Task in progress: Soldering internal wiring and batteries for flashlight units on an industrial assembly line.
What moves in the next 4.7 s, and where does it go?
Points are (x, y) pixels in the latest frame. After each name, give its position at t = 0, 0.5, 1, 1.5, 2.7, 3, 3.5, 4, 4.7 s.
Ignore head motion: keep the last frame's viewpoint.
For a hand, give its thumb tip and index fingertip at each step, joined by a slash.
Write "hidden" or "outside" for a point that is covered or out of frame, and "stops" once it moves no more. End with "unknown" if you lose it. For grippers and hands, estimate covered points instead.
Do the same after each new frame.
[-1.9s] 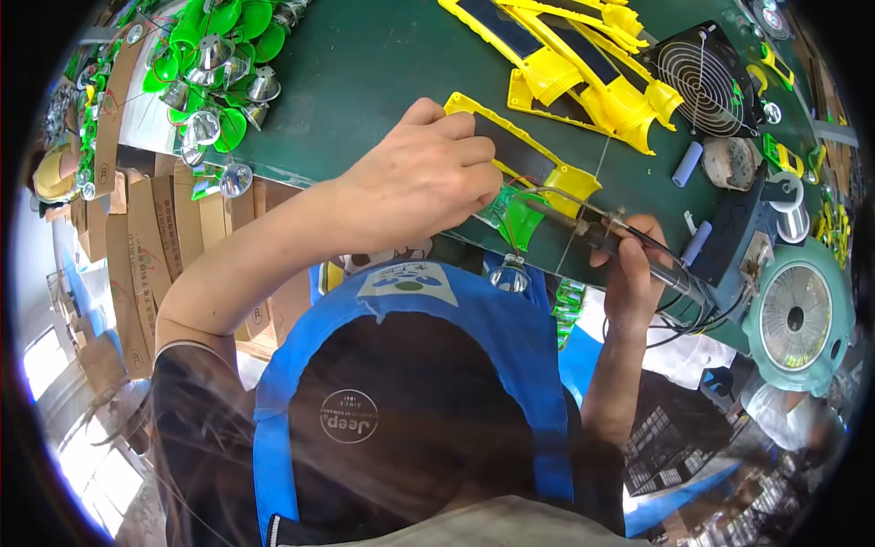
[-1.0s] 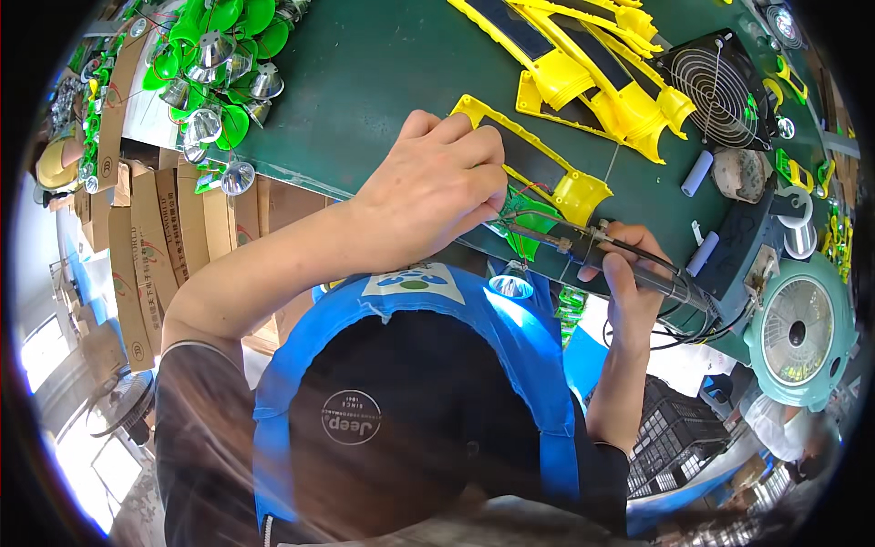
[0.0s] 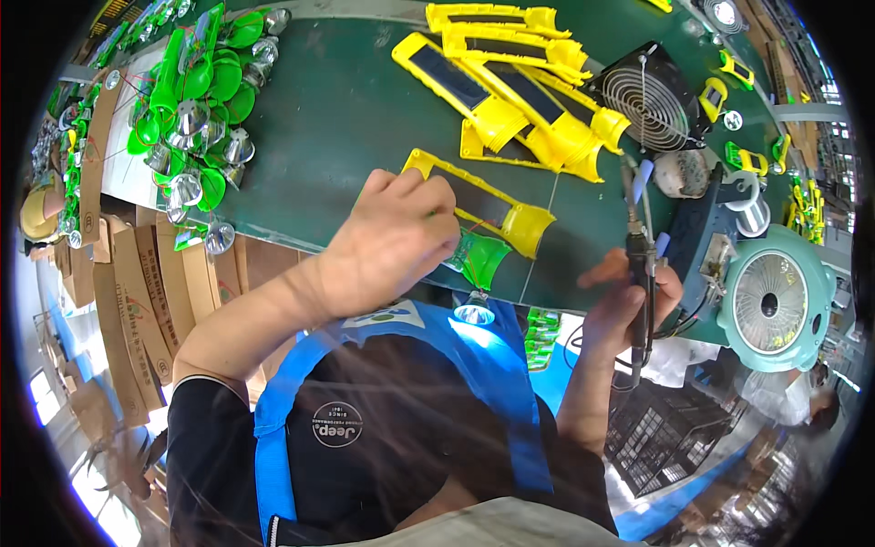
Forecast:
soldering iron: (638, 260) (582, 176) (512, 127) (576, 211) (555, 225) (570, 223) (529, 211) (543, 177) (585, 280)
yellow flashlight half-shell: (481, 202) (459, 206) (278, 174) outside outside stops
green flashlight half-shell with battery: (468, 253) (429, 236) (315, 178) outside outside outside outside outside hidden
yellow flashlight half-shell: (455, 85) (455, 85) (455, 85) (455, 85) (500, 206) (509, 213) (482, 191) (481, 178) (509, 177)
green flashlight half-shell with battery: hidden outside outside outside outside outside outside (399, 228) (464, 209)
left hand: (437, 252)/(440, 245) (413, 191)/(424, 166) (273, 226)/(238, 218) outside (474, 63)/(468, 27) outside outside (396, 236)/(391, 162) (469, 214)/(478, 204)
right hand: (635, 299)/(651, 264) (537, 178)/(579, 146) (493, 138)/(503, 115) (559, 212)/(584, 213) (531, 239)/(558, 221) (549, 231)/(573, 226) (509, 213)/(531, 202) (518, 185)/(537, 160) (588, 281)/(589, 270)

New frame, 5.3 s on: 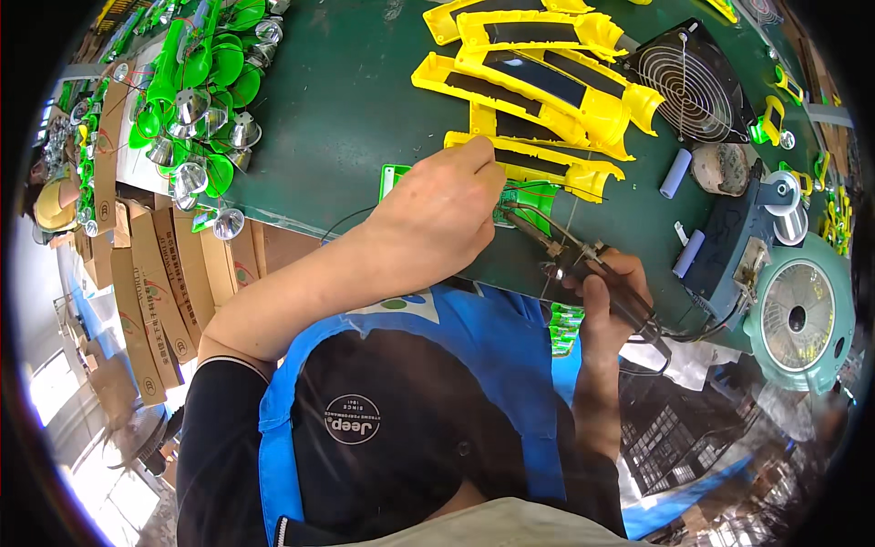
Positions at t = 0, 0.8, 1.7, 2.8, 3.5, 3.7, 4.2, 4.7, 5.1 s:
soldering iron: (599, 278) (614, 270) (595, 178) (605, 231) (616, 240) (613, 238) (621, 239) (624, 232) (639, 180)
yellow flashlight half-shell: (533, 164) (533, 164) (513, 160) (536, 198) (536, 198) (536, 198) (536, 198) (536, 198) (542, 194)
green flashlight half-shell with battery: (479, 198) (484, 199) (437, 217) (437, 217) (437, 217) (437, 217) (437, 217) (437, 217) (430, 216)
left hand: (480, 206)/(481, 199) (481, 205)/(480, 200) (534, 230)/(541, 219) (478, 172)/(476, 165) (479, 168)/(477, 163) (481, 164)/(476, 161) (479, 163)/(475, 159) (475, 167)/(475, 162) (467, 231)/(488, 223)
right hand: (586, 273)/(595, 264) (613, 281)/(622, 259) (566, 175)/(596, 159) (599, 218)/(598, 214) (621, 243)/(625, 230) (628, 248)/(628, 231) (641, 253)/(636, 231) (642, 252)/(639, 231) (655, 209)/(653, 186)

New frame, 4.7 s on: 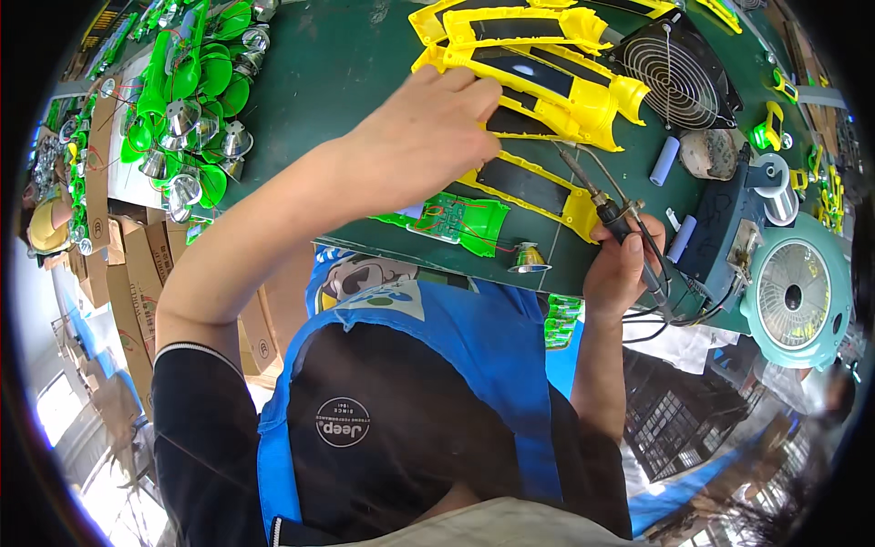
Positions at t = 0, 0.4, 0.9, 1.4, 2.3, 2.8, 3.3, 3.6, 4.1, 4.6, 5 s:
soldering iron: (615, 222) (627, 169) (579, 182) (601, 190) (604, 222) (624, 239) (573, 220) (588, 219) (606, 222) (582, 250) (573, 252)
yellow flashlight half-shell: (530, 191) (532, 188) (489, 179) stops
green flashlight half-shell with battery: (431, 215) (424, 215) (441, 214) (453, 225) (442, 210) (442, 210) (442, 210) (442, 210) (442, 210) (467, 235) (468, 232)
left hand: (466, 165)/(465, 160) (461, 229)/(481, 220) (485, 195)/(486, 182) (480, 190)/(485, 179) (488, 186)/(482, 184) (486, 185)/(482, 184) (488, 183)/(480, 183) (487, 189)/(482, 187) (401, 215)/(426, 198) (443, 222)/(442, 223) (444, 223)/(442, 222)
right hand: (634, 239)/(630, 219) (645, 197)/(642, 175) (601, 202)/(592, 176) (626, 222)/(618, 191) (609, 214)/(607, 207) (631, 237)/(630, 223) (558, 246)/(590, 219) (574, 251)/(604, 224) (620, 245)/(624, 217) (588, 245)/(584, 229) (572, 249)/(576, 233)

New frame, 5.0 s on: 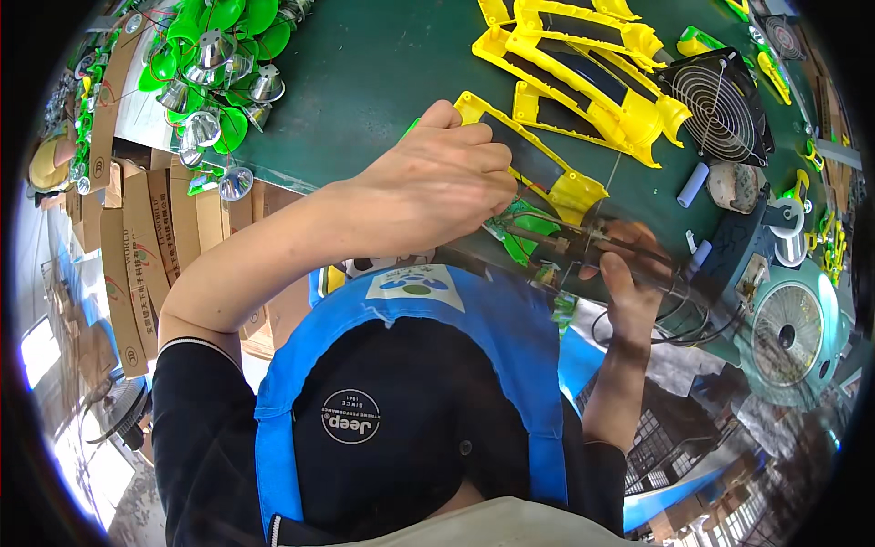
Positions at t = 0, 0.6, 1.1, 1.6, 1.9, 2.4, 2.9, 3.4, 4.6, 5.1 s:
soldering iron: (602, 256) (621, 267) (691, 227) (659, 137) (720, 206) (656, 262) (635, 242) (609, 202) (612, 204) (677, 224)
yellow flashlight half-shell: (530, 156) (530, 156) (537, 180) (455, 169) (411, 121) outside outside outside outside hidden
green flashlight half-shell with battery: (503, 219) (507, 218) (485, 207) (453, 189) (453, 131) outside outside outside outside hidden
yellow flashlight half-shell: (591, 75) (591, 75) (591, 75) (619, 77) (647, 132) (584, 229) (587, 200) (567, 157) (550, 165) (569, 157)
green flashlight half-shell with battery: hidden hidden outside outside outside outside outside (391, 141) (459, 193) (512, 183)
left hand: (480, 205)/(480, 204) (481, 201)/(481, 202) (506, 164)/(534, 147) (400, 195)/(412, 158) (371, 156)/(365, 108) outside outside (400, 179)/(393, 108) outside (457, 198)/(497, 154)
right hand: (602, 253)/(606, 237) (634, 272)/(627, 250) (659, 231)/(700, 224) (631, 142)/(666, 122) (676, 213)/(718, 221) (628, 275)/(663, 258) (593, 266)/(618, 248) (585, 233)/(610, 192) (583, 238)/(608, 193) (671, 262)/(685, 206)

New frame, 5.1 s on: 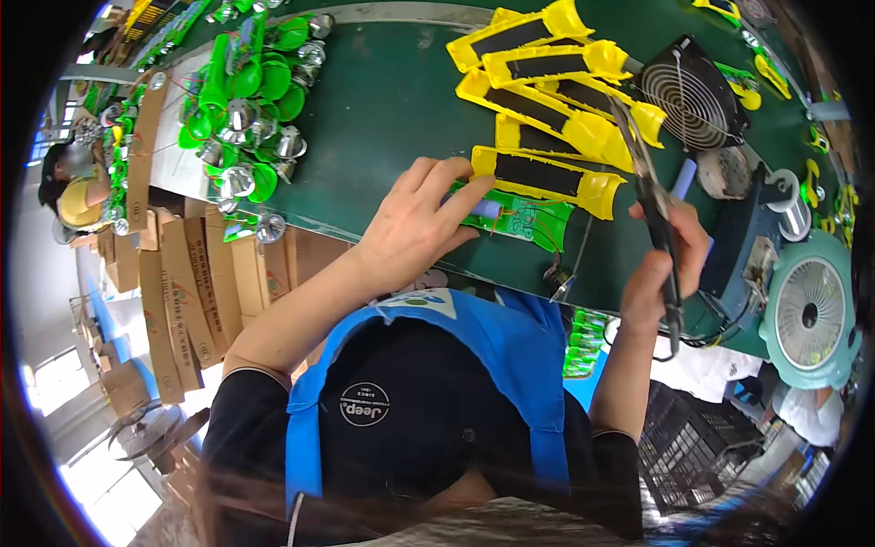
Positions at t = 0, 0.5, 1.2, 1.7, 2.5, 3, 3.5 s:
soldering iron: (658, 226) (625, 292) (605, 303) (601, 300) (620, 300) (638, 290) (644, 273)
green flashlight half-shell with battery: (503, 213) (511, 233) (506, 225) stops
left hand: (461, 233)/(488, 190) (516, 222)/(517, 212) (509, 238)/(506, 233) (508, 236)/(508, 229) (505, 238)/(507, 230) (507, 241)/(508, 231) (497, 236)/(499, 226)
right hand: (653, 262)/(666, 207) (643, 300)/(636, 284) (611, 301)/(617, 295) (601, 300)/(611, 293) (624, 307)/(628, 289) (643, 305)/(653, 286) (645, 300)/(660, 275)

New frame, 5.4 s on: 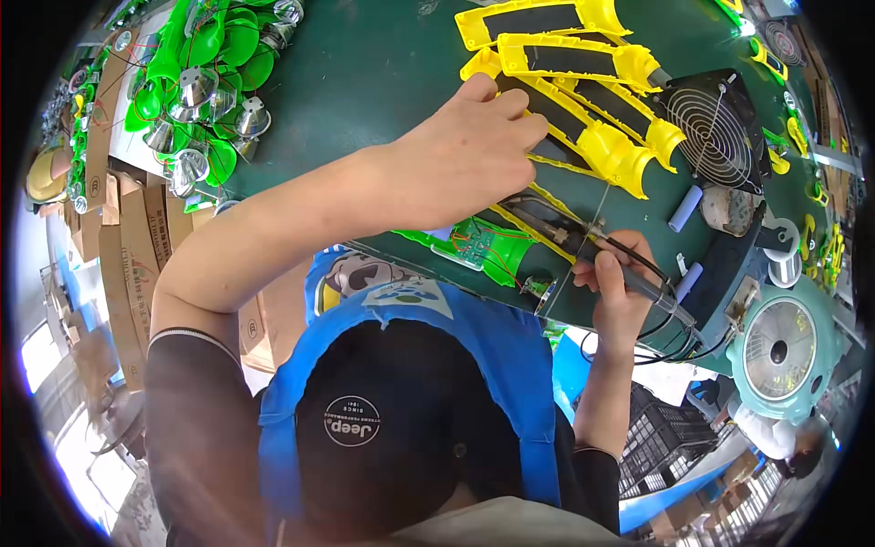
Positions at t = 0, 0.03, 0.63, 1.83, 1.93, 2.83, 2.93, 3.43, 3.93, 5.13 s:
soldering iron: (608, 261) (608, 261) (615, 266) (656, 266) (655, 268) (643, 270) (642, 267) (642, 271) (636, 276) (652, 289)
yellow flashlight half-shell: (540, 219) (540, 219) (540, 219) (563, 230) (563, 230) (535, 210) stops
left hand: (494, 181)/(492, 178) (493, 181)/(491, 178) (498, 178)/(487, 177) (504, 228)/(510, 224) (508, 231)/(513, 229) (541, 216)/(535, 219) (540, 217)/(534, 220) (539, 217)/(533, 220) (539, 217)/(535, 218) (417, 246)/(419, 238)
right hand: (598, 250)/(601, 242) (598, 250)/(601, 242) (632, 279)/(628, 260) (669, 297)/(673, 266) (667, 289)/(669, 260) (649, 265)/(647, 251) (645, 263)/(643, 251) (646, 266)/(642, 255) (642, 305)/(647, 272) (664, 309)/(663, 281)

